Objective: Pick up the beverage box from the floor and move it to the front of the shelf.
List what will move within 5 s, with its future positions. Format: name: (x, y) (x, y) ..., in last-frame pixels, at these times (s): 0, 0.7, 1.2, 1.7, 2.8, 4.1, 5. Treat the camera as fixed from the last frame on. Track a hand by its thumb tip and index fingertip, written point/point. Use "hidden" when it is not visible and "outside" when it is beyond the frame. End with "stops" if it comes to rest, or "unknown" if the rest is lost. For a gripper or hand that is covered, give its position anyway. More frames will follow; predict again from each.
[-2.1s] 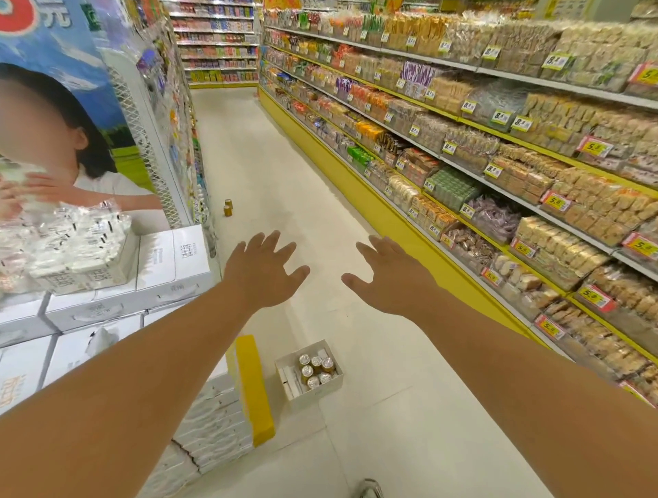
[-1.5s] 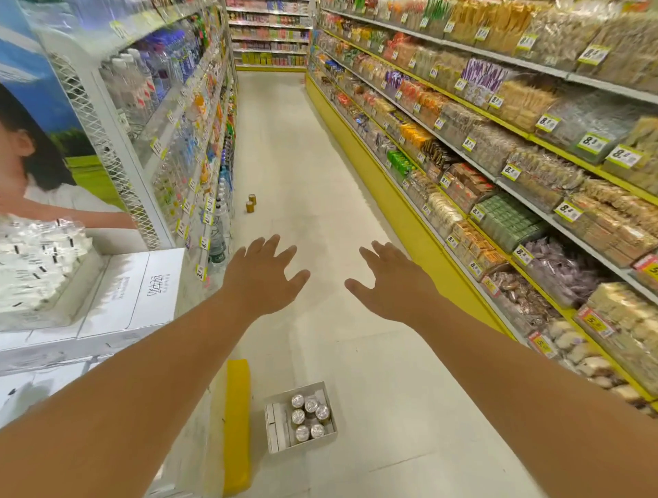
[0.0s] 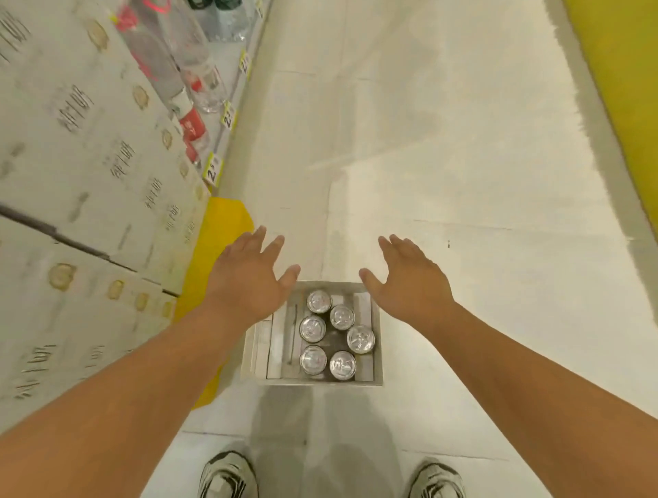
white cardboard box: (314, 334) (313, 336) (314, 336) (354, 271) hidden outside outside
gold Red Bull can: (313, 330) (313, 330) (313, 328) (353, 261) hidden outside outside
gold Red Bull can: (360, 339) (360, 339) (359, 340) (431, 277) hidden outside outside
gold Red Bull can: (320, 302) (320, 302) (320, 301) (360, 221) hidden outside outside
gold Red Bull can: (342, 317) (342, 317) (342, 317) (397, 246) hidden outside outside
gold Red Bull can: (314, 360) (314, 360) (313, 359) (355, 304) hidden outside outside
gold Red Bull can: (342, 366) (342, 366) (341, 364) (404, 314) hidden outside outside
left hand: (295, 263)/(278, 230) (268, 308)/(243, 286) (260, 315)/(249, 327) (271, 235)/(260, 256) unknown
right hand: (365, 266)/(384, 233) (374, 324)/(366, 327) (375, 322)/(365, 325) (449, 243)/(437, 250) unknown

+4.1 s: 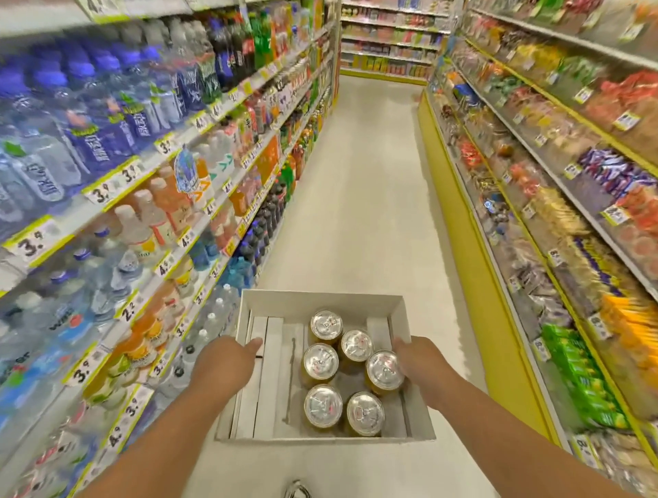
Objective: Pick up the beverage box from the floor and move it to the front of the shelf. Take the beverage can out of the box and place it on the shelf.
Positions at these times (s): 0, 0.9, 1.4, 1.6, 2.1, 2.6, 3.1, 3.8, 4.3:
white cardboard box: (324, 367) (303, 175) (270, 169) (267, 172) (269, 203) (269, 283) (267, 334) (264, 351) (263, 352)
gold Red Bull can: (320, 363) (299, 195) (267, 191) (263, 195) (266, 224) (267, 298) (265, 344) (261, 359) (260, 360)
gold Red Bull can: (383, 373) (335, 184) (298, 175) (290, 177) (283, 202) (280, 275) (275, 322) (271, 339) (269, 339)
gold Red Bull can: (326, 328) (294, 182) (259, 180) (252, 185) (250, 218) (251, 293) (251, 340) (250, 355) (248, 355)
gold Red Bull can: (356, 348) (315, 184) (280, 177) (272, 181) (266, 209) (264, 282) (262, 329) (260, 345) (259, 346)
gold Red Bull can: (323, 407) (310, 203) (280, 194) (278, 196) (285, 221) (283, 295) (279, 341) (273, 356) (272, 357)
gold Red Bull can: (365, 415) (331, 199) (298, 187) (294, 187) (294, 209) (290, 281) (284, 328) (278, 345) (277, 346)
left hand: (256, 333)/(232, 352) (254, 189)/(244, 207) (226, 191)/(221, 208) (223, 199)/(220, 218) (237, 239)/(243, 258) (243, 315)/(247, 336) (247, 363)/(255, 374) (246, 380)/(254, 388) (243, 376)/(241, 394)
right hand: (395, 340)/(392, 350) (336, 177)/(337, 179) (297, 172)/(297, 172) (287, 173)/(290, 175) (272, 198)/(275, 202) (269, 269)/(272, 275) (265, 314)/(268, 318) (263, 332)/(264, 333) (259, 332)/(261, 334)

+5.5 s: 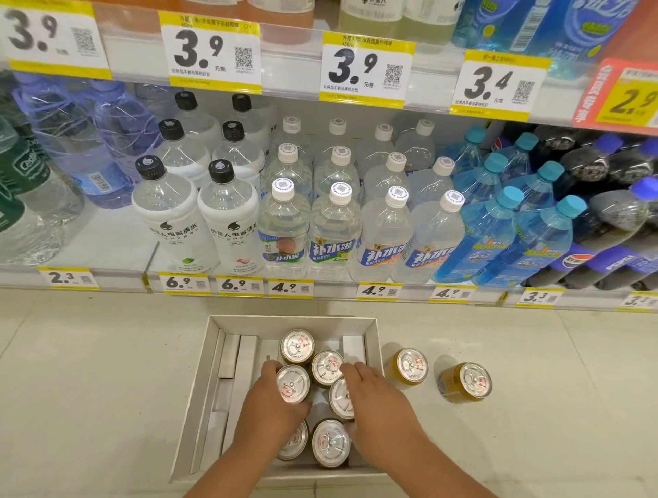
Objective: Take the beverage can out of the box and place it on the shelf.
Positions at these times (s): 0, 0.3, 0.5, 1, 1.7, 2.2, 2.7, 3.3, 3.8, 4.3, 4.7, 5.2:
gold Red Bull can: (292, 385) (277, 356) (267, 318) hidden hidden hidden hidden hidden hidden hidden hidden hidden
gold Red Bull can: (345, 397) (335, 365) (340, 332) hidden hidden hidden hidden hidden hidden hidden hidden hidden
left hand: (318, 395)/(290, 372) (299, 383)/(282, 344) (289, 345)/(268, 301) unknown
right hand: (350, 418)/(338, 364) (317, 397)/(331, 345) (319, 367)/(335, 308) unknown

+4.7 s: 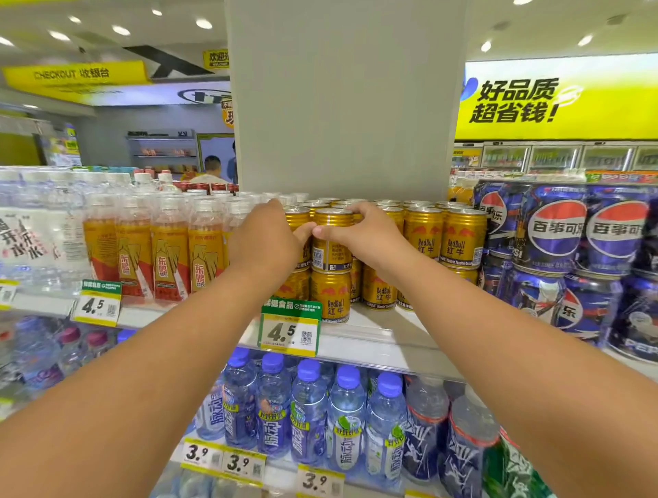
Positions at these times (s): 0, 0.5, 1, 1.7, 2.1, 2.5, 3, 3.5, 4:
left hand: (314, 217)/(278, 210) (307, 222)/(267, 193) (300, 249)/(276, 201) (249, 336)/(247, 310) (228, 359)/(237, 312) (187, 456)/(222, 386) outside outside outside
right hand: (313, 226)/(345, 205) (316, 223)/(355, 210) (315, 225)/(354, 218) (312, 263)/(349, 251) (303, 356)/(343, 309) (250, 467)/(301, 400) outside outside outside

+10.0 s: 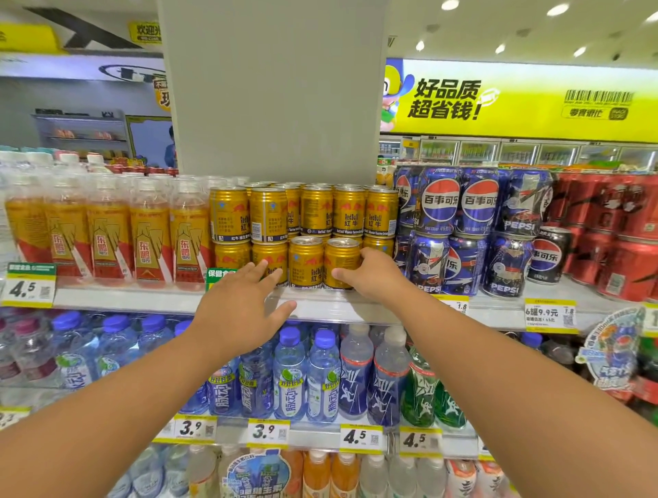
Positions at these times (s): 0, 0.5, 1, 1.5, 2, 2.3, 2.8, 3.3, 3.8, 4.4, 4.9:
left hand: (295, 299)/(282, 263) (291, 302)/(280, 266) (287, 309)/(280, 269) (294, 377)/(280, 328) outside/(246, 442) outside outside outside outside outside outside
right hand: (330, 270)/(347, 262) (343, 282)/(361, 276) (342, 319)/(358, 277) (342, 386)/(356, 332) outside/(312, 440) outside outside outside outside outside outside

